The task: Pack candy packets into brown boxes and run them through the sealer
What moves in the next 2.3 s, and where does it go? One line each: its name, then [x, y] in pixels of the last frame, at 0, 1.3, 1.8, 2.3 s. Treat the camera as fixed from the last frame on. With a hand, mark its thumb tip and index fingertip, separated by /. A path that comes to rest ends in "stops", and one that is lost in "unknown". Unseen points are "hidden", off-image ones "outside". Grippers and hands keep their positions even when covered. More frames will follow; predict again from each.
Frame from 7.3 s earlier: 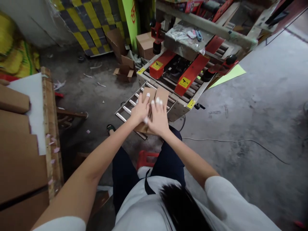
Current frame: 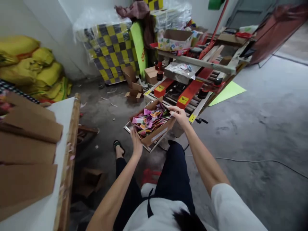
right hand: [169, 112]/[166, 108] [153, 119]/[158, 110] [151, 125]/[156, 114] [141, 143]/[151, 122]

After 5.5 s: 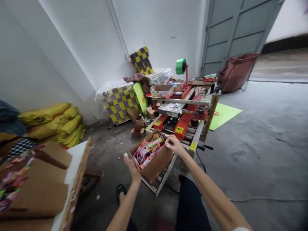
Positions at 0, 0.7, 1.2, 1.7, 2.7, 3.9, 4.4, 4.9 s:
brown cardboard candy box: [151, 155] [152, 156] [153, 159] [155, 160] [173, 127] hidden hidden hidden
brown cardboard candy box: [31, 191] [31, 191] [31, 191] [31, 191] [31, 191] outside [74, 219] [153, 153]
left hand: [136, 157]/[128, 147] [156, 154]/[155, 143] [150, 153]/[145, 142] [149, 144]/[150, 140] [102, 213]/[107, 205] unknown
right hand: [165, 143]/[165, 142] [156, 147]/[158, 141] [152, 152]/[152, 144] [153, 152]/[151, 146] [157, 135]/[163, 126] outside [116, 184]/[121, 182] [166, 142]/[165, 134]

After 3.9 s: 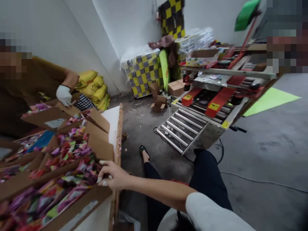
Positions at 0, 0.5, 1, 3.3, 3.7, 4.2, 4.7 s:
brown cardboard candy box: [60, 202] [129, 150] [180, 124] [182, 128] [182, 128] [183, 126] [198, 103]
right hand: [98, 189]/[98, 183] [164, 133]/[166, 134] [201, 113]/[200, 106] [180, 122]/[179, 122] [195, 113]/[192, 109] [179, 139]/[184, 121] [181, 106]/[190, 97]

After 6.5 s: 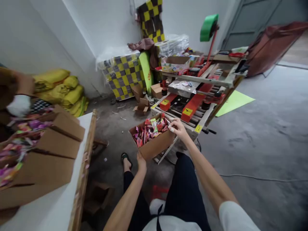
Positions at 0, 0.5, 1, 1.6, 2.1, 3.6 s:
brown cardboard candy box: [153, 135] [157, 133] [157, 133] [162, 134] [163, 135] [168, 109]
right hand: [167, 129]/[168, 129] [169, 131]/[166, 127] [164, 130]/[166, 127] [165, 126]/[169, 119] [164, 127]/[167, 119] [152, 120]/[151, 113]

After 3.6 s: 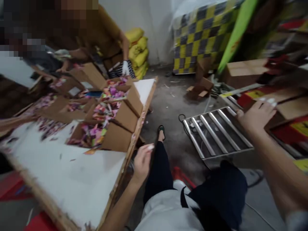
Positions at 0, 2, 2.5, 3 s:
brown cardboard candy box: [99, 136] [224, 132] [216, 130] [215, 131]
right hand: [227, 111]/[228, 101] [257, 129]/[252, 135] [221, 134]/[217, 131] [220, 136]/[221, 133]

